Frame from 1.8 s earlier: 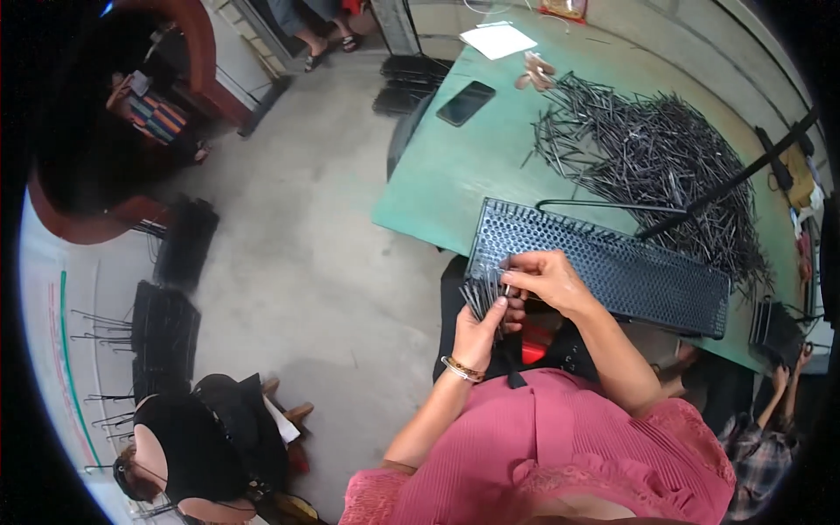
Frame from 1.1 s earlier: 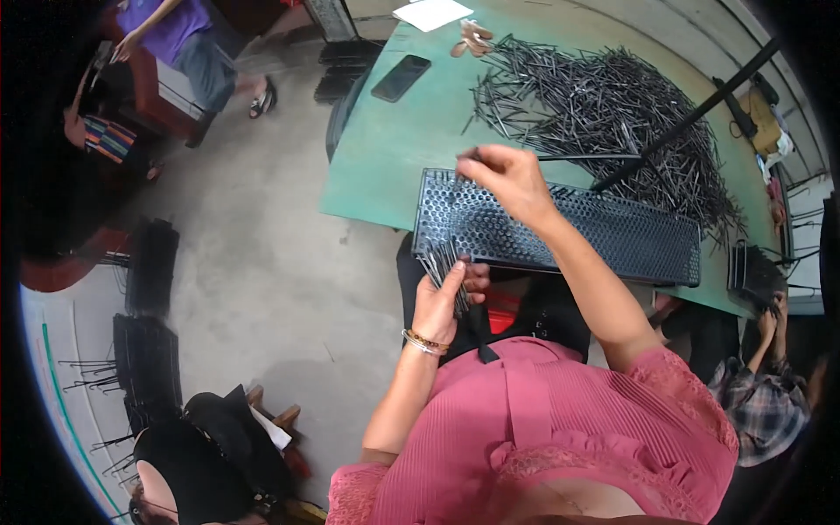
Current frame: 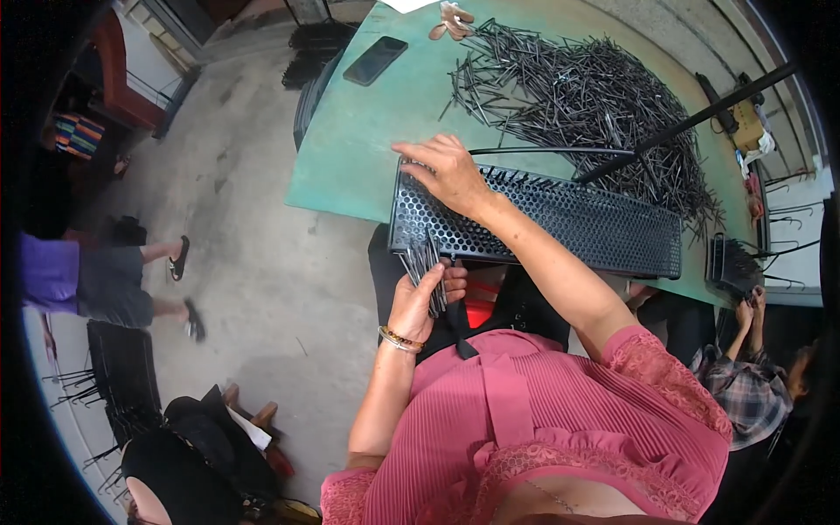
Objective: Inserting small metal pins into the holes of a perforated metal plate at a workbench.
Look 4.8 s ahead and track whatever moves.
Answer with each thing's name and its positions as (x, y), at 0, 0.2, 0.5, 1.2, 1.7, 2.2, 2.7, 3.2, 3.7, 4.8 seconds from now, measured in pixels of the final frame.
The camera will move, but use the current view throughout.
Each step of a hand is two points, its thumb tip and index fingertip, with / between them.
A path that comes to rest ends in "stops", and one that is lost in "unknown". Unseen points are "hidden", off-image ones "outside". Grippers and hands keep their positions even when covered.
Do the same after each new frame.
few thin dark metal pins: hidden hidden hidden (442, 236) (433, 160) (429, 157) hidden hidden hidden hidden
left hand: (440, 265)/(449, 264) (441, 267)/(450, 266) (439, 266)/(449, 264) (431, 256)/(438, 248) (434, 266)/(442, 260) stops
right hand: (407, 168)/(399, 149) (407, 164)/(403, 148) (416, 161)/(414, 150) (441, 213)/(440, 215) (429, 141)/(432, 132) (432, 144)/(432, 134) (427, 157)/(427, 143) (418, 163)/(414, 146) (419, 160)/(416, 143) (423, 175)/(422, 160)

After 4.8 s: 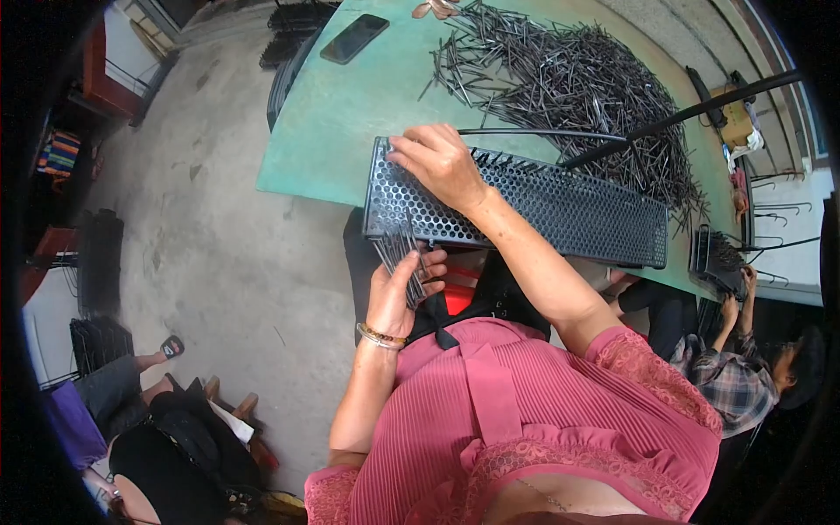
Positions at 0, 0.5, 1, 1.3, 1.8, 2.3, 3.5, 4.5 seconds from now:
bundle of thin dark metal pins: (399, 256) (399, 243) (402, 256) (400, 256) (403, 256) (402, 252) (416, 242) (418, 255)
left hand: (414, 252)/(425, 249) (421, 244)/(428, 236) (419, 256)/(426, 251) (415, 257)/(419, 252) (415, 256)/(423, 251) (420, 255)/(424, 247) (433, 243)/(441, 235) (433, 260)/(444, 250)
right hand: (401, 157)/(401, 140) (417, 221)/(422, 224) (429, 131)/(432, 120) (419, 141)/(423, 129) (424, 142)/(422, 112) (426, 150)/(427, 137) (455, 198)/(452, 199) (439, 136)/(445, 130)

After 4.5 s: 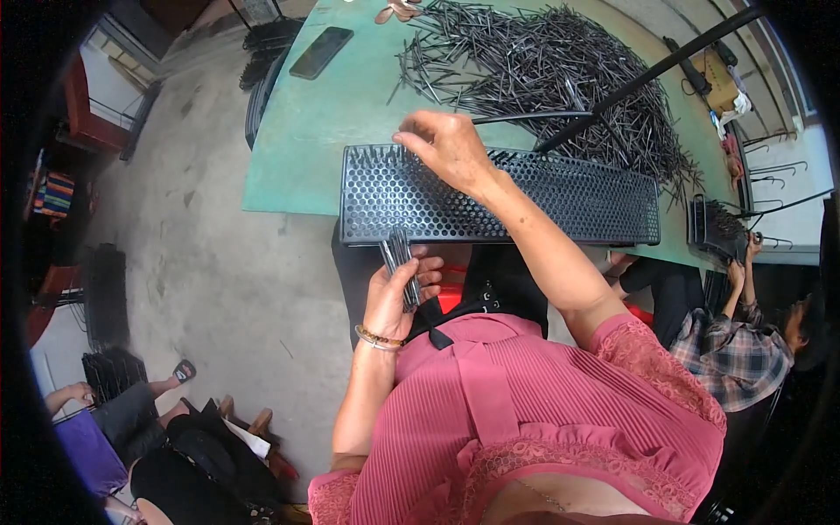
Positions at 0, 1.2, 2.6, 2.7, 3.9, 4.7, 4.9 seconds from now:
bundle of thin dark metal pins: (398, 257) (395, 259) (374, 257) (373, 257) (360, 253) (345, 246) (356, 244)
few thin dark metal pins: hidden hidden hidden hidden (374, 173) (372, 216) (377, 218)
left hand: (412, 260)/(423, 250) (407, 259)/(419, 253) (386, 259)/(397, 256) (386, 259)/(395, 256) (371, 252)/(381, 243) (361, 242)/(364, 232) (384, 242)/(381, 233)
right hand: (401, 139)/(408, 132) (410, 144)/(409, 132) (358, 141)/(355, 117) (357, 141)/(353, 118) (381, 142)/(376, 142) (367, 183)/(363, 180) (372, 187)/(371, 186)

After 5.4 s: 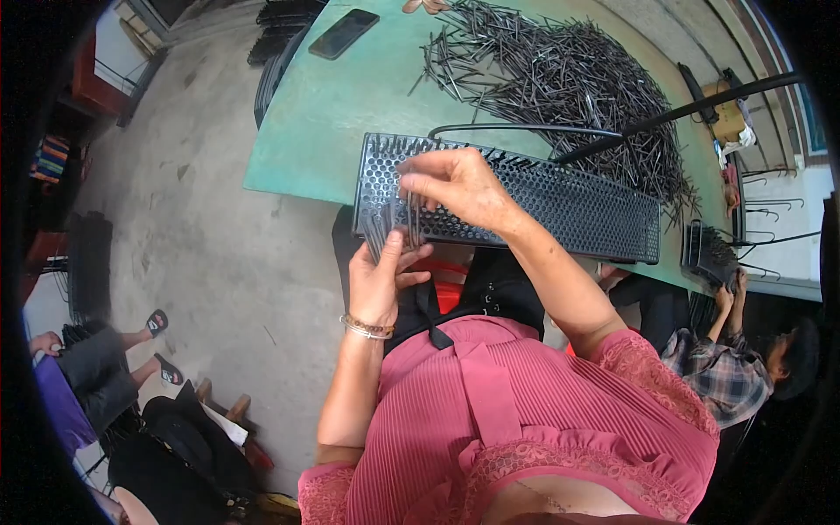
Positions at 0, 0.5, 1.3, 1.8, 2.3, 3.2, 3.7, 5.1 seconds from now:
bundle of thin dark metal pins: (379, 232) (384, 252) (384, 252) (383, 252) (391, 242) (383, 252) (385, 253) (392, 253)
few thin dark metal pins: (413, 218) (396, 142) (390, 143) hidden hidden hidden hidden hidden
left hand: (396, 233)/(405, 232) (398, 247)/(411, 247) (401, 251)/(407, 247) (399, 252)/(406, 246) (410, 244)/(415, 231) (396, 249)/(407, 240) (396, 250)/(407, 241) (405, 252)/(416, 246)
right hand: (407, 180)/(402, 179) (406, 120)/(401, 112) (397, 125)/(392, 113) (386, 153)/(381, 139) (400, 209)/(401, 216) (433, 124)/(433, 117) (422, 139)/(422, 128) (417, 149)/(415, 137)

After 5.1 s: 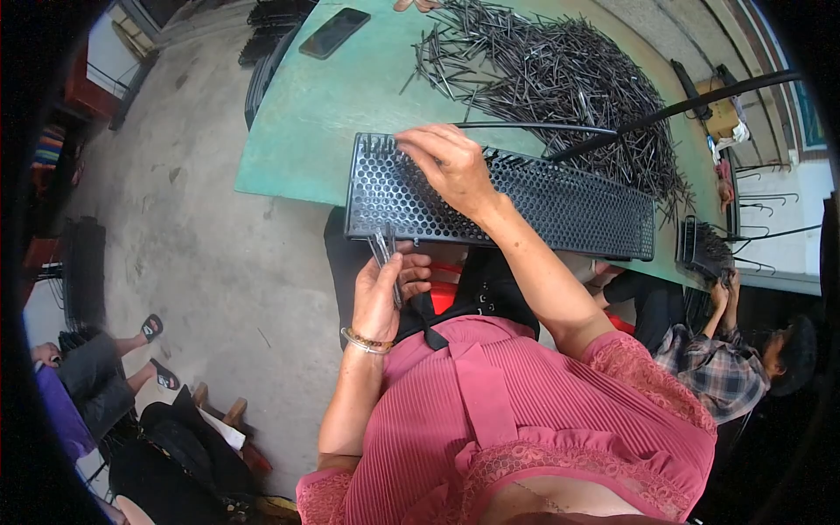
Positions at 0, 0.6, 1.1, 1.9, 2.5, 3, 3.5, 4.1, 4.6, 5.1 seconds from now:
bundle of thin dark metal pins: (385, 255) (384, 254) (382, 253) (386, 248) (390, 245) (393, 248) (396, 251) (394, 217) (390, 215) (398, 243)
few thin dark metal pins: hidden hidden hidden hidden hidden (439, 162) (438, 145) (437, 193) (446, 143) (435, 148)
left hand: (398, 253)/(409, 247) (395, 253)/(409, 250) (394, 253)/(405, 252) (397, 255)/(410, 252) (400, 250)/(415, 244) (409, 249)/(423, 240) (412, 255)/(426, 247) (416, 220)/(421, 215) (409, 212)/(416, 204) (416, 242)/(425, 233)
right hand: (409, 148)/(406, 136) (406, 140)/(402, 127) (412, 151)/(403, 138) (417, 150)/(400, 131) (398, 217)/(399, 195) (456, 140)/(448, 131) (449, 133)/(446, 120) (445, 163)/(439, 155) (456, 126)/(455, 117) (443, 137)/(445, 123)

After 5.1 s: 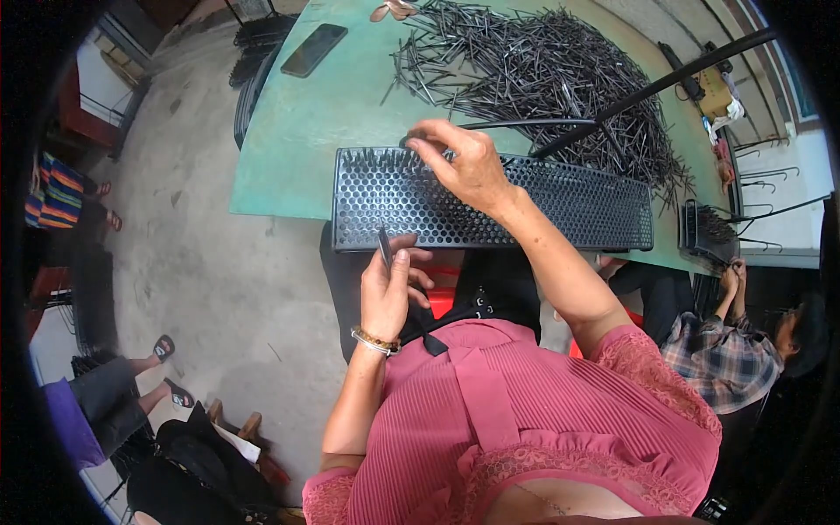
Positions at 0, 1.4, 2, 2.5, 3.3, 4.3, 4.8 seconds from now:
bundle of thin dark metal pins: (386, 252) (404, 258) (405, 262) (434, 238) (403, 252) (416, 251) hidden
left hand: (403, 250)/(413, 241) (422, 257)/(431, 249) (414, 259)/(434, 250) (436, 252)/(451, 249) (412, 261)/(431, 257) (425, 261)/(444, 258) (430, 250)/(430, 233)
right hand: (419, 145)/(420, 130) (409, 159)/(402, 143) (414, 189)/(409, 169) (451, 215)/(441, 211) (445, 129)/(448, 120) (431, 149)/(428, 134) (462, 143)/(460, 129)

